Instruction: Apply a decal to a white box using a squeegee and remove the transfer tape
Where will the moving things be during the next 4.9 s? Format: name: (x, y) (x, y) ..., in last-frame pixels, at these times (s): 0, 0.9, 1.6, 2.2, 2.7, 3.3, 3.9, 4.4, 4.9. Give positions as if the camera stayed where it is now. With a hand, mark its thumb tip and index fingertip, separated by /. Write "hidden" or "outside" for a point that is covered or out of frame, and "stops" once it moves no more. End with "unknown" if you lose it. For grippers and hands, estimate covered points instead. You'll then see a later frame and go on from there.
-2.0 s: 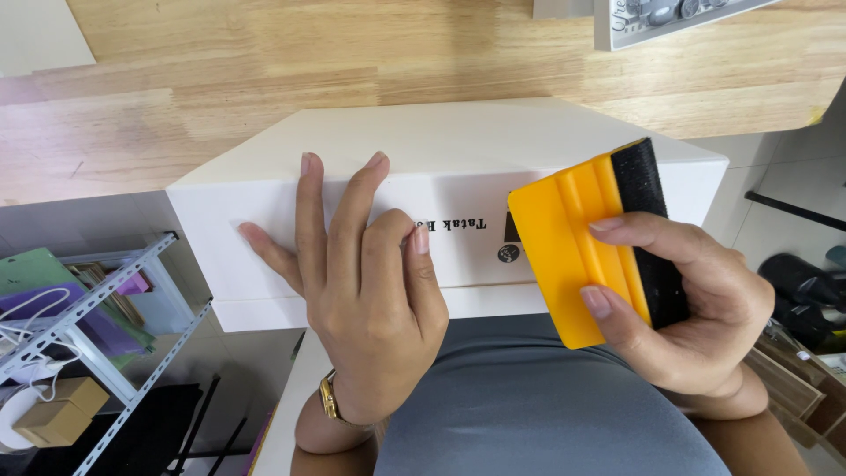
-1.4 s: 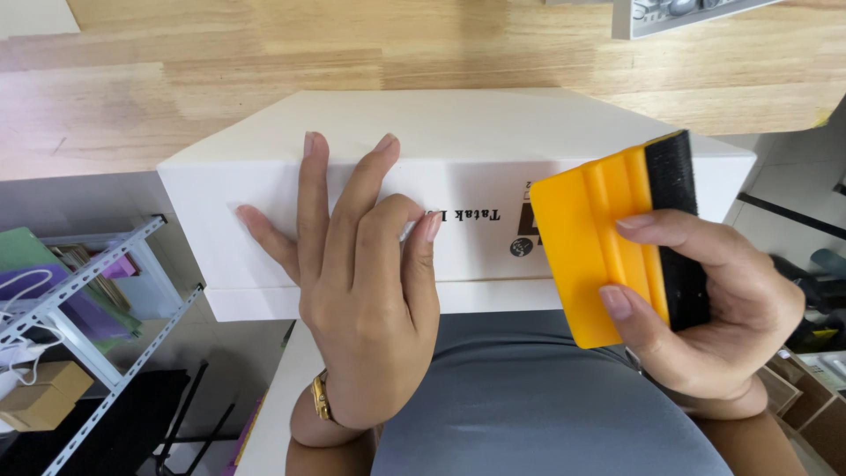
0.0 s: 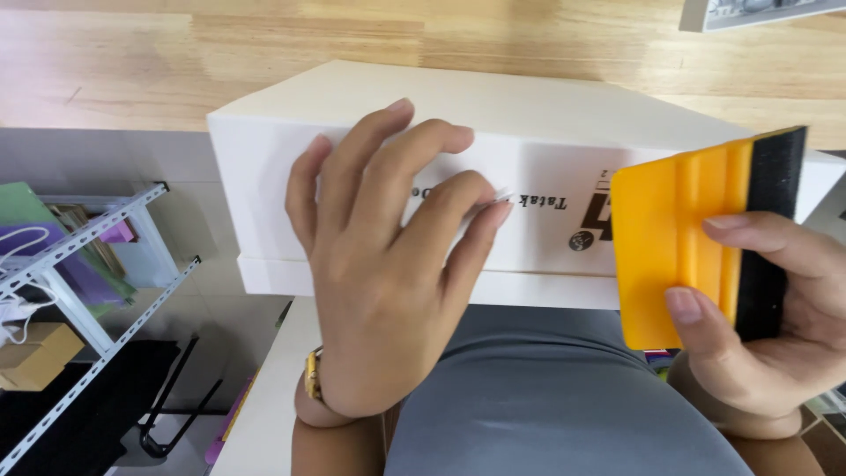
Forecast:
yellow squeegee with black felt edge: (701, 241) (683, 245) (593, 255) (592, 256) (599, 258) (594, 256) (735, 240) (764, 143) (650, 168)
clear transfer tape strip: (501, 198) (495, 193) (485, 197) (484, 198) (483, 199) (478, 199) (488, 211) (421, 211) (407, 218)
left hand: (493, 188)/(478, 209) (478, 187)/(478, 207) (469, 191)/(467, 216) (464, 197)/(464, 217) (462, 197)/(462, 221) (458, 198)/(462, 219) (492, 225)/(465, 209) (466, 235)/(486, 252) (457, 302)/(471, 285)
right hand: (683, 280)/(729, 231) (667, 286)/(705, 242) (584, 286)/(592, 235) (583, 280)/(585, 242) (590, 283)/(593, 245) (584, 282)/(588, 240) (731, 297)/(822, 225) (707, 213)/outside (648, 210)/(729, 152)

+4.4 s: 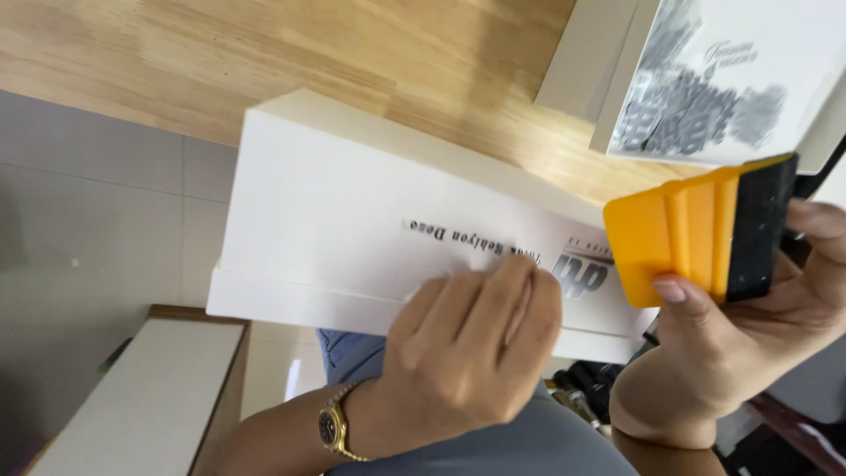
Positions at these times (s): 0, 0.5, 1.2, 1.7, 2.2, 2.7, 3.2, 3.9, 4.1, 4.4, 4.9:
yellow squeegee with black felt edge: (701, 234) (614, 238) (609, 234) (609, 240) (680, 288) (649, 282) stops
clear transfer tape strip: (482, 242) (458, 246) (451, 241) (452, 241) (478, 229) (490, 233) (491, 232) (493, 234) stops
left hand: (534, 268)/(540, 284) (522, 326)/(518, 313) (522, 317)/(518, 310) (532, 312)/(518, 311) (498, 267)/(496, 266) (461, 251)/(489, 240) (457, 253)/(487, 239) (457, 255)/(488, 240) stops
right hand: (667, 276)/(786, 221) (611, 270)/(669, 237) (615, 270)/(650, 218) (610, 268)/(646, 223) (704, 329)/(754, 298) (660, 318)/(719, 293) (657, 316)/(713, 290) stops

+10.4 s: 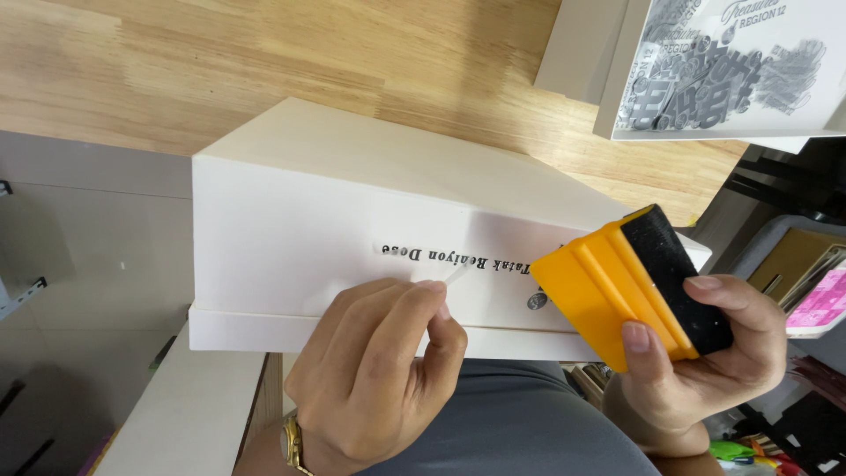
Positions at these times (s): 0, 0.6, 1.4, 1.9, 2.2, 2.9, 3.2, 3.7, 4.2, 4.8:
yellow squeegee with black felt edge: (629, 288) (629, 288) (628, 288) (628, 288) (628, 288) (627, 286) (628, 286) (578, 292) (571, 288) (606, 281)
right hand: (643, 326)/(701, 292) (643, 328)/(700, 294) (642, 326)/(699, 293) (640, 326)/(699, 292) (641, 326)/(698, 292) (639, 323)/(696, 289) (640, 322)/(695, 288) (583, 320)/(628, 289) (575, 317)/(623, 284) (619, 315)/(674, 283)

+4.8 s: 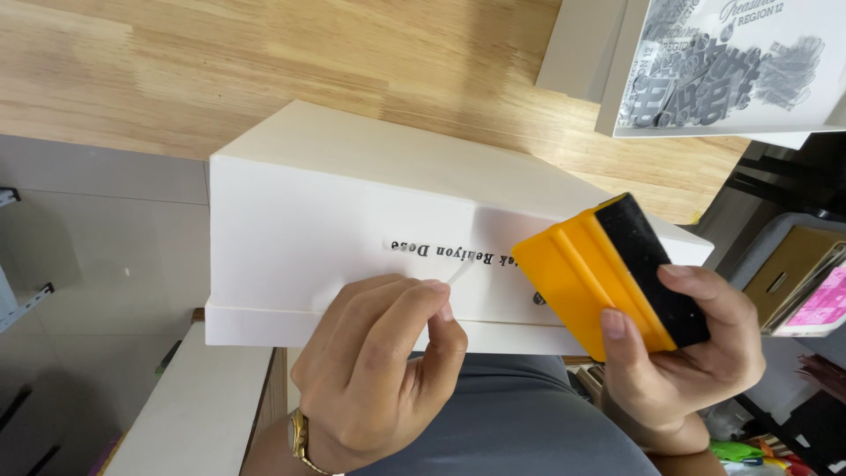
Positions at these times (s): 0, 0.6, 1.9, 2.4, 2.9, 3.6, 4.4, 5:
left hand: (419, 288)/(434, 290) (418, 292)/(434, 293) (414, 289)/(429, 293) (411, 291)/(427, 295) (417, 291)/(424, 295) (415, 295)/(424, 303) stops

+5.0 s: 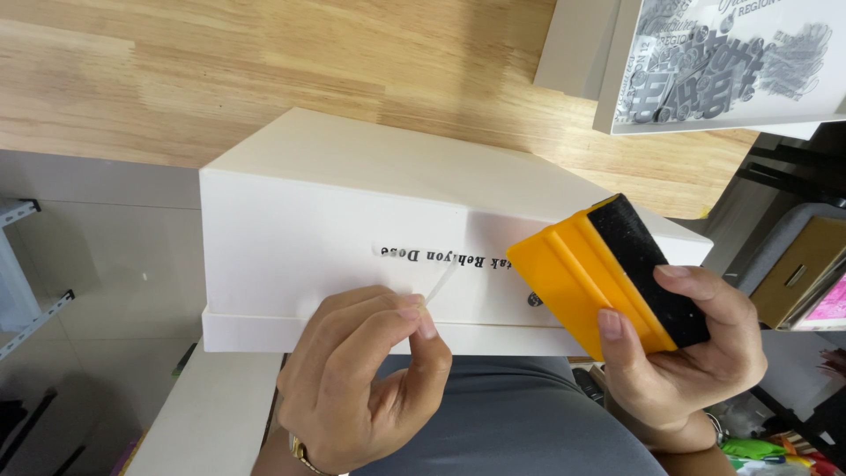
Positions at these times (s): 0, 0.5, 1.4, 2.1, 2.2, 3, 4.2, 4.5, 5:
left hand: (411, 305)/(407, 312) (411, 307)/(408, 316) (468, 313)/(434, 276) (446, 265)/(435, 254) (443, 268)/(436, 255) (445, 267)/(429, 262) (441, 271)/(425, 269) stops

